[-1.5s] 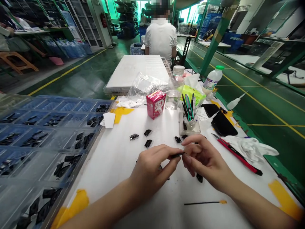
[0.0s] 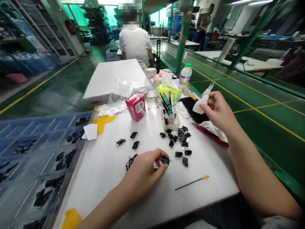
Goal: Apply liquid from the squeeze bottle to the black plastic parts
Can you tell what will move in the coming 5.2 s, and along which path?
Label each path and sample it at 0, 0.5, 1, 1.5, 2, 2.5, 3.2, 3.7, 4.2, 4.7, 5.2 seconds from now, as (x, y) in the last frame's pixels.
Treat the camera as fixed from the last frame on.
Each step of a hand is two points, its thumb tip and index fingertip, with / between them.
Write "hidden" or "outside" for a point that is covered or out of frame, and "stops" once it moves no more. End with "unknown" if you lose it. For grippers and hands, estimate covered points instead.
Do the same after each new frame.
translucent white squeeze bottle: (202, 104) (270, 152) (246, 144) (255, 142) (302, 157) (288, 166) (236, 129) (175, 142) (178, 139) (204, 134) (200, 135)
black plastic part: (165, 161) (182, 158) (183, 156) (183, 156) (183, 156) (170, 167) (169, 158) (161, 156) (166, 153) (174, 163) (175, 163)
left hand: (165, 165)/(169, 162) (186, 163)/(193, 161) (218, 129)/(225, 129) (230, 129)/(232, 133) (227, 119)/(229, 118) (176, 165)/(182, 161) (178, 162)/(182, 154) (166, 157)/(165, 148) (169, 154)/(166, 147) (175, 164)/(173, 159) (178, 166)/(173, 158)
right hand: (200, 106)/(205, 101) (263, 148)/(257, 144) (244, 144)/(237, 139) (255, 142)/(243, 137) outside/(285, 149) (284, 162)/(277, 157) (228, 131)/(229, 124) (166, 155)/(172, 149) (169, 146)/(171, 142) (194, 134)/(190, 140) (193, 135)/(186, 146)

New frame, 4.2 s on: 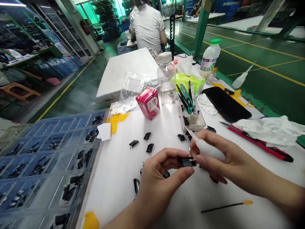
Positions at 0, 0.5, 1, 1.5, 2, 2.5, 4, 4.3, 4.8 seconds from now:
translucent white squeeze bottle: (209, 149) (277, 162) (262, 160) (255, 159) (254, 159) (254, 159) (255, 156) (255, 156) (224, 106)
black plastic part: (188, 162) (199, 176) (200, 177) (200, 177) (199, 177) (200, 178) (198, 177) (197, 176) (175, 150)
left hand: (195, 170)/(190, 158) (203, 182)/(200, 175) (208, 188)/(200, 175) (206, 184)/(200, 175) (203, 184)/(200, 177) (205, 186)/(200, 177) (204, 185)/(200, 175) (203, 185)/(200, 175) (180, 157)/(176, 150)
right hand: (196, 160)/(197, 152) (252, 158)/(237, 160) (248, 156)/(228, 169) (237, 155)/(220, 170) (235, 151)/(218, 169) (239, 155)/(222, 171) (247, 151)/(233, 168) (250, 154)/(235, 169) (215, 111)/(210, 102)

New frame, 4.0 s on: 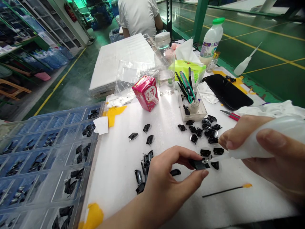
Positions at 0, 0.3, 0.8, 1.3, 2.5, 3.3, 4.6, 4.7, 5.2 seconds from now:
translucent white squeeze bottle: (269, 138) (269, 138) (224, 93) (212, 99) stops
black plastic part: (199, 165) (198, 164) (176, 141) (168, 134) (172, 137) stops
left hand: (205, 173)/(202, 163) (205, 172)/(202, 163) (181, 146)/(177, 140) (175, 139)/(168, 132) (178, 142)/(173, 137) stops
right hand: (257, 134)/(237, 154) (260, 137)/(239, 154) (216, 99)/(211, 90) (220, 92)/(225, 85) (199, 120)/(208, 121) (201, 121)/(212, 122) (209, 152)/(199, 154) (203, 151)/(194, 151) (204, 151)/(182, 154)

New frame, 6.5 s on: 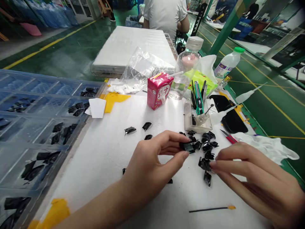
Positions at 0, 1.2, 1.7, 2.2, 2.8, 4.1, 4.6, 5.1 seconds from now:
black plastic part: (187, 147) (200, 167) (202, 168) (203, 169) (207, 168) hidden hidden (200, 172)
left hand: (190, 153)/(191, 143) (187, 167)/(199, 166) (192, 171)/(203, 164) (190, 172)/(205, 166) (194, 174)/(204, 171) unknown
right hand: (218, 169)/(210, 168) (218, 167)/(204, 169) (219, 171)/(208, 171) (218, 169)/(208, 171) (226, 179)/(211, 173) unknown

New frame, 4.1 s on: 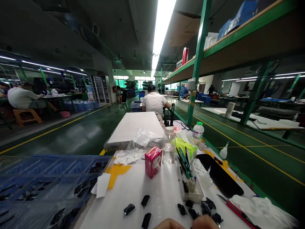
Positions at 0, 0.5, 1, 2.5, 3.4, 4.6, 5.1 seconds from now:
black plastic part: hidden hidden outside (167, 207) outside outside outside

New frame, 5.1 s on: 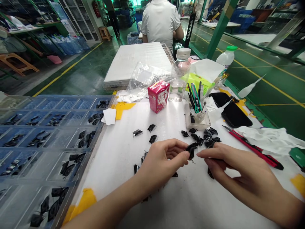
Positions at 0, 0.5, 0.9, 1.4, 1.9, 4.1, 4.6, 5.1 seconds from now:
translucent white squeeze bottle: (217, 113) (217, 113) (217, 113) (217, 113) (217, 113) hidden (259, 142) (272, 159)
black plastic part: (191, 151) (185, 149) (185, 153) (185, 152) (131, 128) stops
thin black stick with yellow tip: (217, 163) (203, 194) (202, 194) (202, 194) (199, 200) (219, 200) stops
black plastic part: hidden hidden hidden hidden hidden (187, 156) (182, 165) (186, 151)
left hand: (191, 154)/(192, 153) (185, 148)/(186, 152) (183, 151)/(186, 155) (184, 152)/(186, 153) (129, 125)/(132, 128) (199, 163)/(194, 156) (179, 165)/(184, 161) (194, 152)/(190, 143)
right hand: (208, 162)/(197, 158) (210, 198)/(206, 206) (209, 197)/(205, 205) (207, 198)/(205, 205) (201, 202)/(204, 211) unknown

